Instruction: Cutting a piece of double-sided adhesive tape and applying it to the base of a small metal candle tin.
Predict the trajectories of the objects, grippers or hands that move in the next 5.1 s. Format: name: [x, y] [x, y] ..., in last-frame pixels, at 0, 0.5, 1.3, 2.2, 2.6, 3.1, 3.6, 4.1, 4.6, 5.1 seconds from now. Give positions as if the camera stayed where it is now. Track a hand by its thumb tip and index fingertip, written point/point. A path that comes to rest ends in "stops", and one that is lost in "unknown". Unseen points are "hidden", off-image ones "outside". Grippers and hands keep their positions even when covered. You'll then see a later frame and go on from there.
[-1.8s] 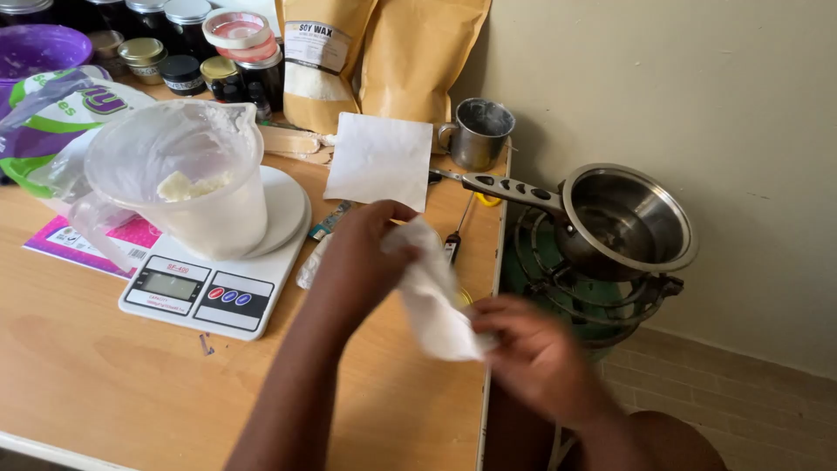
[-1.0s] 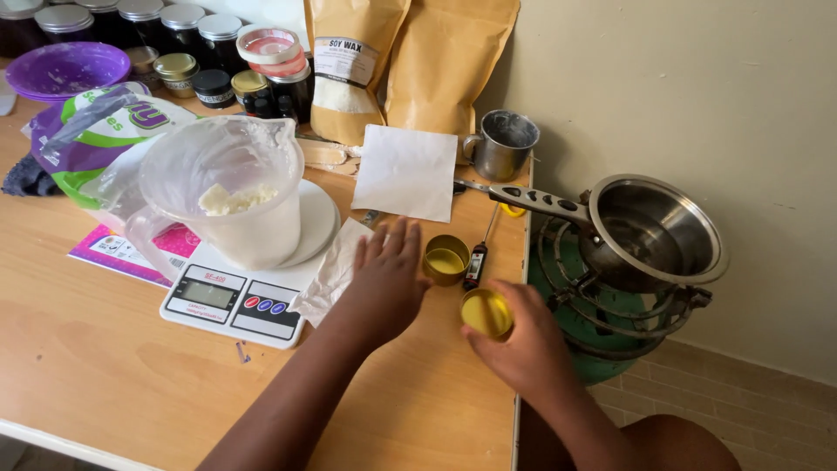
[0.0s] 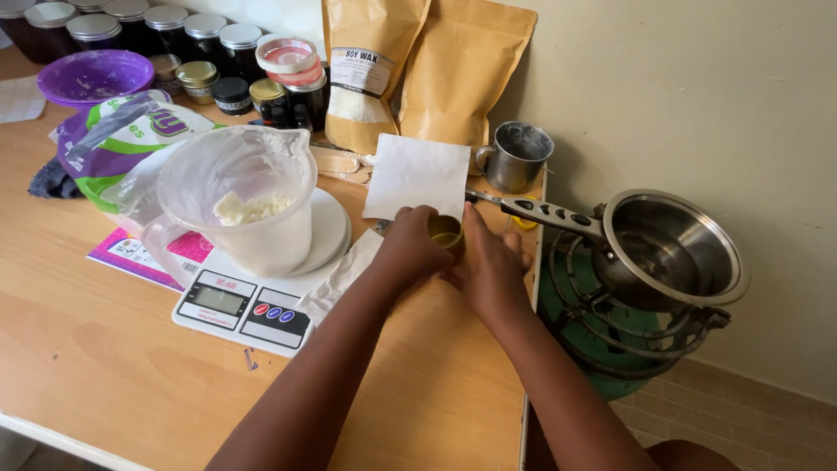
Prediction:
flat white paper napkin: [418, 177] [418, 177] [418, 177] [428, 222] [397, 303] [383, 318] [350, 308] stops
gold tin lid: [472, 254] [443, 240] stops
small gold candle tin: [443, 233] [449, 211] [460, 278] [448, 287] [451, 294] [471, 285] [462, 283] [455, 277] [446, 270] [446, 270]
roll of double-sided tape: [286, 54] [286, 54] [286, 54] [286, 54] [286, 54] [286, 54] [286, 54] [286, 54] [286, 54] [251, 28]
left hand: [449, 277]/[434, 220] [449, 239]/[433, 198] [439, 275]/[449, 236] [392, 248]/[388, 244] [390, 322]/[390, 266] [407, 347]/[412, 299] [447, 310]/[453, 261] [437, 295]/[456, 279] [353, 115]/[332, 137] [220, 66]/[226, 21]
right hand: [440, 274]/[472, 208] [473, 291]/[491, 261] [459, 315]/[451, 307] [457, 318]/[449, 303] [461, 321]/[455, 312] [479, 316]/[477, 306] [474, 312]/[466, 299] [478, 311]/[479, 297] [455, 296]/[455, 294] [410, 294]/[417, 301]

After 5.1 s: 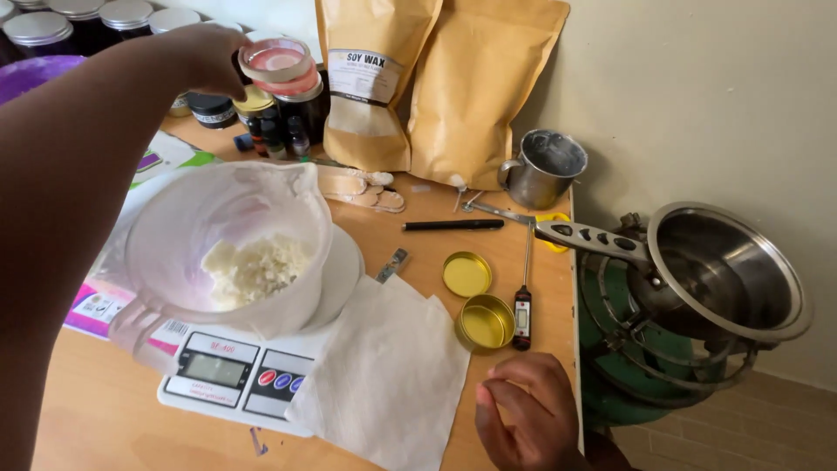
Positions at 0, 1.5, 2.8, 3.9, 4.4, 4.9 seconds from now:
roll of double-sided tape: [276, 59] [527, 128] [578, 363] [567, 362] [600, 410] [631, 432]
left hand: [243, 102]/[249, 51] [514, 203]/[500, 187] [594, 412]/[605, 371] [586, 412]/[593, 377] [624, 448]/[616, 376] [653, 457]/outside
right hand: [482, 393]/[486, 395] [558, 413]/[564, 384] [629, 391]/[624, 358] [632, 407]/[627, 371] [622, 425]/[625, 429] [652, 419]/[651, 426]

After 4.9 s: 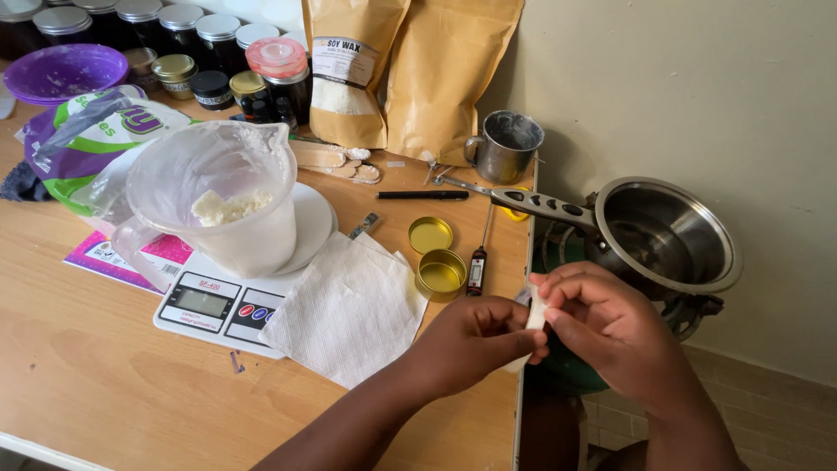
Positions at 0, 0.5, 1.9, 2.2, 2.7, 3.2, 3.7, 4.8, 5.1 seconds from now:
flat white paper napkin: [347, 310] [347, 310] [347, 310] [347, 310] [347, 310] [347, 310] [347, 310] [357, 368] [343, 405]
roll of double-sided tape: [531, 321] [517, 335] [467, 320] [468, 321] [469, 326] [489, 382] [460, 370] stops
yellow-handled scissors: [509, 204] [509, 204] [509, 204] [509, 204] [503, 233] [515, 259] [517, 267] [526, 273] [523, 276]
digital probe thermometer: [476, 271] [476, 271] [465, 253] [432, 249] [461, 283] stops
left hand: [546, 338]/[543, 353] [545, 398]/[514, 378] [483, 284]/[452, 317] [483, 286]/[459, 319] [483, 295]/[453, 319] [477, 400]/[514, 361] [502, 285]/[485, 245] [361, 275]/[382, 288] [353, 270]/[365, 263]
right hand: [552, 311]/[552, 317] [590, 289]/[585, 297] [465, 263]/[469, 241] [457, 238]/[455, 221] [499, 264]/[507, 252] [529, 296]/[527, 267] [564, 284]/[539, 264] [535, 292]/[533, 291] [532, 293]/[526, 290]

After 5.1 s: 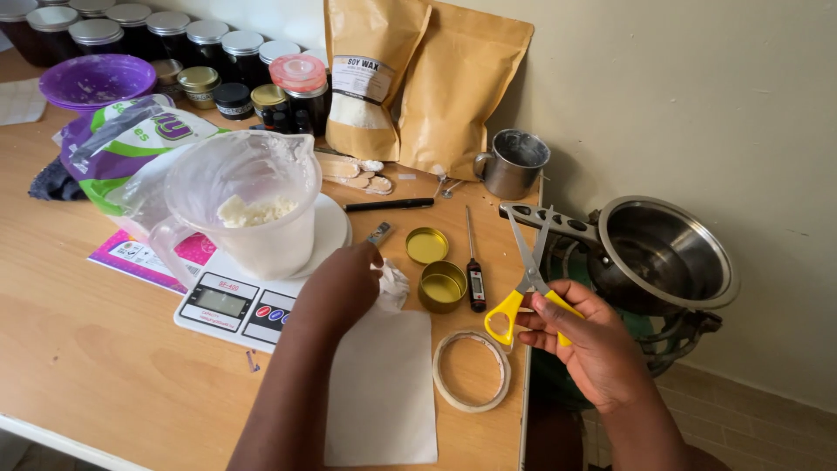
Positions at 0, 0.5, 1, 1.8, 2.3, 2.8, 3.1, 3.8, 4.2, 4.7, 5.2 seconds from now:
crumpled white tissue: [391, 285] [396, 255] [453, 255] [484, 278] [455, 262] [432, 251] [382, 224] [485, 256] [478, 250] [469, 262] [459, 253]
yellow-handled scissors: [532, 283] [523, 284] [514, 285] [492, 318] [482, 316] [485, 328] [512, 309] [504, 299] [512, 300] [516, 290] [504, 276]
left hand: [368, 274]/[379, 268] [389, 250]/[381, 248] [433, 242]/[418, 255] [494, 284]/[492, 284] [458, 261]/[444, 269] [437, 250]/[432, 242] [381, 220]/[377, 213] [449, 236]/[479, 254] [444, 231]/[461, 247] [488, 272]/[474, 265] [475, 257]/[463, 253]
right hand: [539, 301]/[534, 298] [530, 305]/[531, 304] [530, 306]/[515, 295] [503, 324]/[489, 312] [495, 332]/[480, 323] [494, 337]/[492, 354] [526, 324]/[510, 315] [523, 316]/[501, 308] [524, 315]/[504, 298] [553, 289]/[557, 287] [579, 281]/[548, 275]

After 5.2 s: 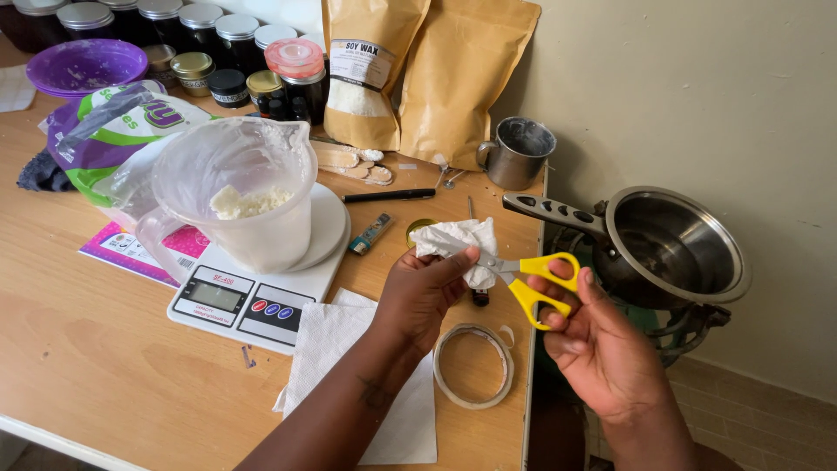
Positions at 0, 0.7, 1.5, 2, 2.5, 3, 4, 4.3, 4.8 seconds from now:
crumpled white tissue: [460, 246] [500, 295] [499, 355] [454, 259] [474, 261] [460, 259] [475, 272] [455, 272] [387, 226]
yellow-handled scissors: [507, 270] [537, 313] [565, 332] [659, 256] [509, 251] [503, 259] [501, 271] [494, 282] [563, 270]
left hand: [477, 250]/[464, 246] [505, 296]/[500, 306] [524, 346]/[526, 334] [452, 239]/[452, 237] [459, 239]/[472, 232] [445, 235]/[456, 241] [469, 246]/[479, 252] [457, 248]/[466, 257] [379, 203]/[381, 207]
right hand: [586, 275]/[554, 268] [598, 273]/[575, 279] [626, 279]/[607, 293] [737, 254]/[720, 259] [568, 282]/[556, 283] [571, 289]/[556, 295] [580, 292]/[536, 286] [540, 313]/[505, 317] [669, 314]/[619, 327]

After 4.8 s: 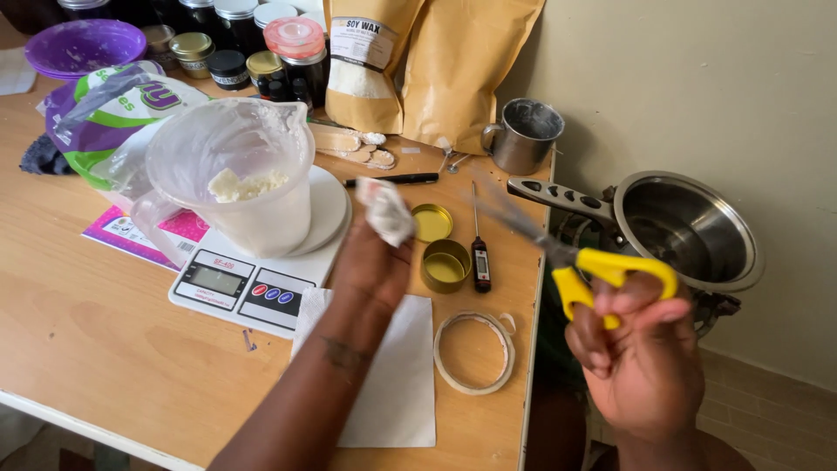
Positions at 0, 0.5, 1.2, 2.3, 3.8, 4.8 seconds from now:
crumpled white tissue: [386, 211] [505, 266] [497, 279] [484, 260] [497, 280] [440, 273]
yellow-handled scissors: [562, 256] [526, 235] [512, 232] [566, 249] [511, 297] [574, 275]
left hand: [378, 187]/[380, 191] [520, 277]/[521, 256] [517, 275]/[523, 271] [505, 264]/[498, 260] [476, 228]/[514, 251] [450, 254]/[450, 250]
right hand: [672, 302]/[618, 316] [554, 277]/[534, 255] [588, 272]/[563, 277] [570, 280]/[581, 255] [520, 318]/[504, 293] [557, 340]/[545, 249]

